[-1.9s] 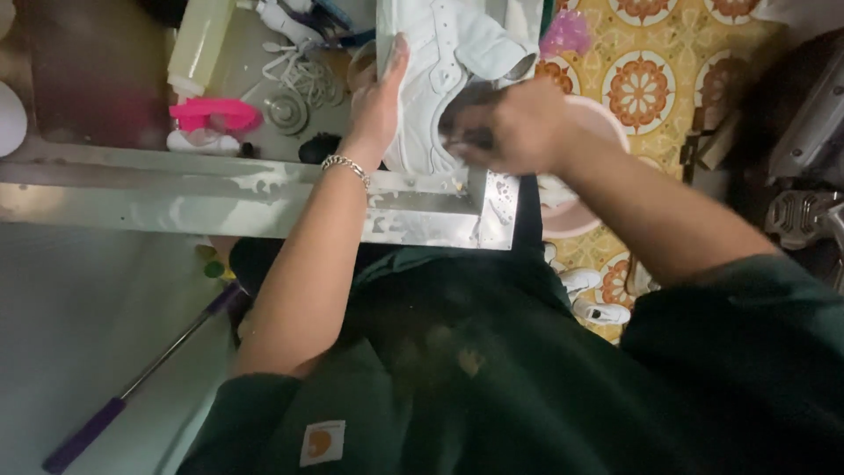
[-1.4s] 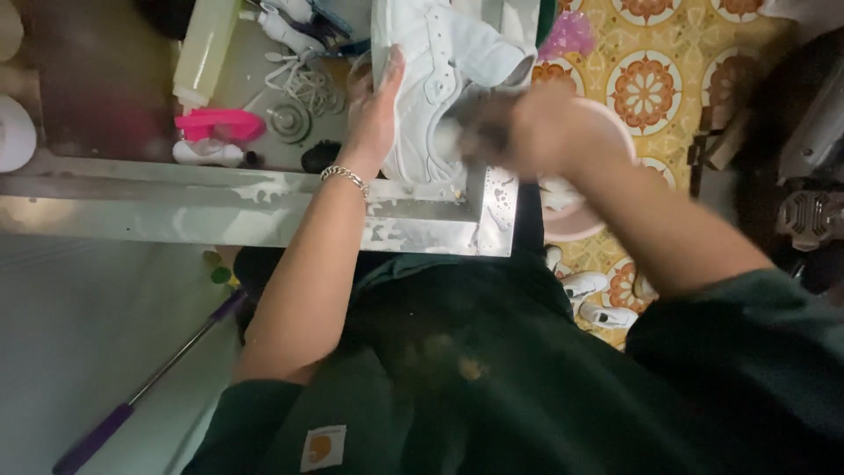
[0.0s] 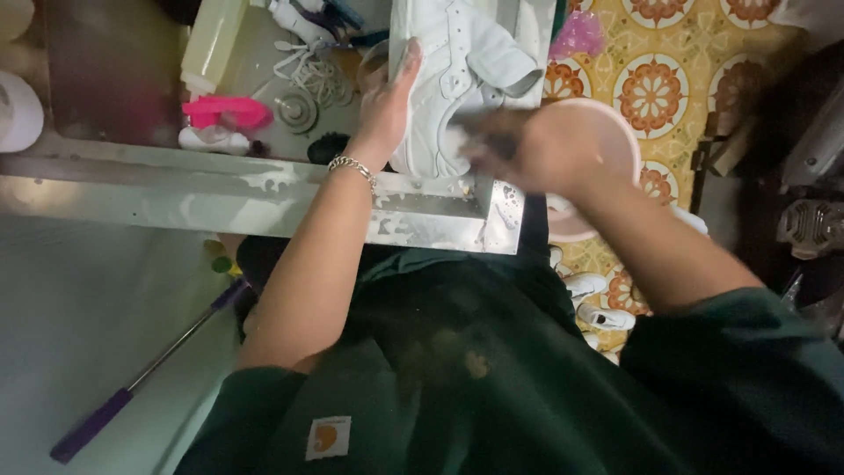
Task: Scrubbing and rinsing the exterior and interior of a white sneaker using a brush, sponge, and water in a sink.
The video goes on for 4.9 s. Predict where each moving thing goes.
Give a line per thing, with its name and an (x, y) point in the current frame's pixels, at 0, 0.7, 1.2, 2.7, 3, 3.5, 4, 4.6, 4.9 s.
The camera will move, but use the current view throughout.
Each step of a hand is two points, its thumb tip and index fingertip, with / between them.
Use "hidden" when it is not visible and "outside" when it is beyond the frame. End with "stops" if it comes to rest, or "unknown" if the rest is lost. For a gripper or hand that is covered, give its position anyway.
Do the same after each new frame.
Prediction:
white sneaker: (443, 79) (447, 85) (465, 94) (455, 86) (353, 86) (336, 85) (365, 101) (379, 179) (394, 177)
white scrub brush with dark grip: (481, 141) (478, 172) (482, 182) (495, 164) (529, 54) (484, 71) (441, 87) (435, 118) (424, 115)
left hand: (411, 47)/(414, 45) (423, 64)/(404, 42) (450, 81)/(433, 50) (425, 70)/(416, 55) (300, 82)/(352, 64) (257, 95)/(311, 67) (297, 105)/(348, 84) (361, 118)/(359, 93) (376, 114)/(373, 96)
right hand: (473, 137)/(486, 124) (479, 175)/(486, 183) (477, 176)/(486, 186) (499, 125)/(508, 154) (539, 67)/(543, 69) (403, 82)/(405, 76) (431, 74)/(430, 90) (440, 140)/(433, 120) (442, 125)/(434, 91)

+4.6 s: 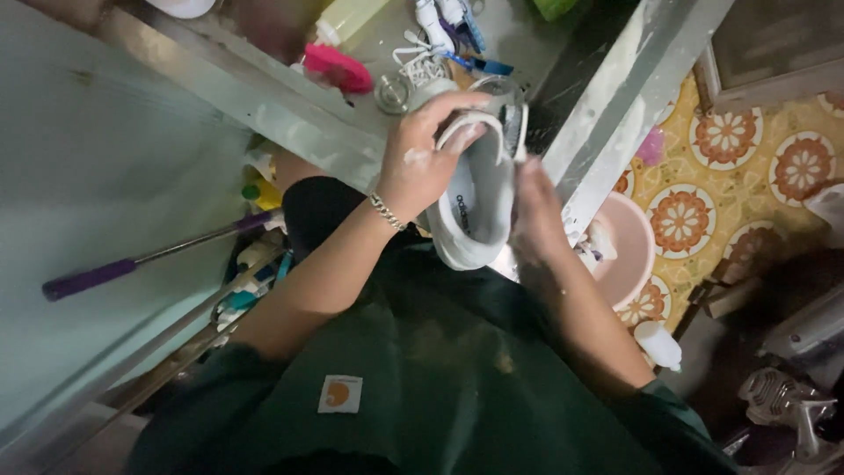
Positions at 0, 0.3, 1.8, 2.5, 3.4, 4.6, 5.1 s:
white sneaker: (468, 178) (473, 183) (476, 183) (448, 178) (458, 164) (416, 134) (443, 136)
white scrub brush with dark grip: (521, 152) (530, 144) (518, 114) (462, 150) (562, 137) hidden (502, 162)
left hand: (479, 123)/(489, 103) (484, 126)/(490, 111) (437, 136)/(453, 113) (423, 150)/(434, 138) (410, 181)/(440, 145) (454, 168)/(434, 87) (462, 170)/(460, 102)
right hand: (521, 171)/(515, 153) (540, 159)/(547, 129) (492, 131)/(497, 120) (447, 151)/(456, 146) (529, 165)/(546, 173) (496, 119)/(500, 115) (480, 171)/(488, 153)

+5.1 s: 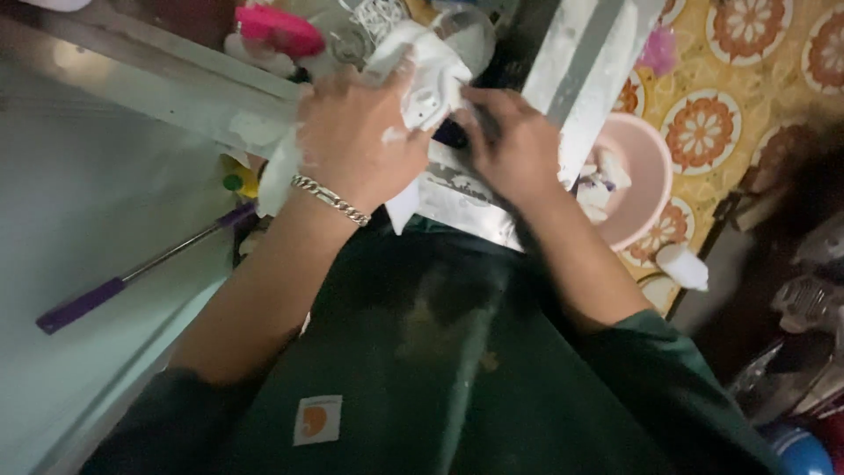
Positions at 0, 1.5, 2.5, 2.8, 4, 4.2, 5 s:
white sneaker: (402, 99) (397, 100) (367, 115) (378, 115) (410, 177) (390, 187) (405, 179)
white scrub brush with dark grip: (477, 116) (421, 166) (461, 108) (495, 81) (417, 194) (382, 175) (383, 172)
left hand: (431, 135)/(415, 54) (428, 99)/(411, 45) (412, 63)/(388, 66) (360, 69)/(381, 53) (390, 204)/(343, 152) (388, 194)/(347, 155) (399, 197)/(352, 148)
right hand: (454, 131)/(461, 108) (424, 157)/(424, 140) (458, 112)/(459, 97) (487, 96)/(491, 75) (429, 216)/(415, 184) (394, 189)/(374, 160) (392, 188)/(386, 164)

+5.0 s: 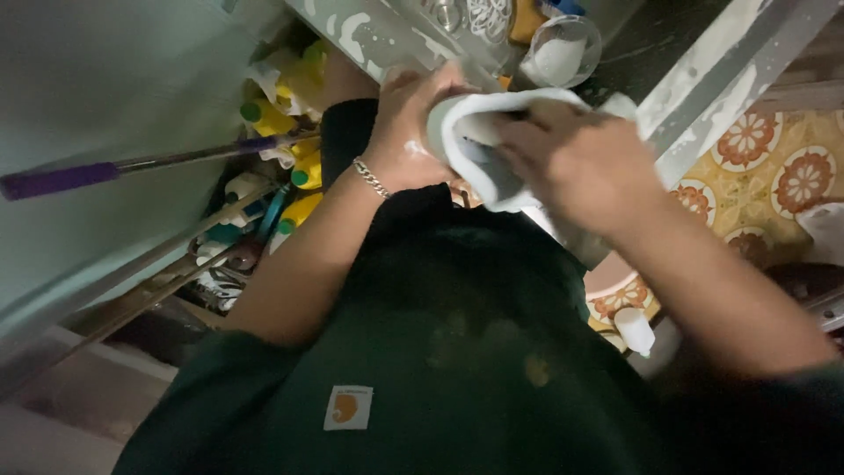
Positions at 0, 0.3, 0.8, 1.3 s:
white scrub brush with dark grip: (498, 135) (524, 147) (494, 143) (513, 162)
right hand: (505, 153)/(501, 128) (529, 171)/(518, 142) (496, 163)/(544, 179) (517, 177)/(504, 149)

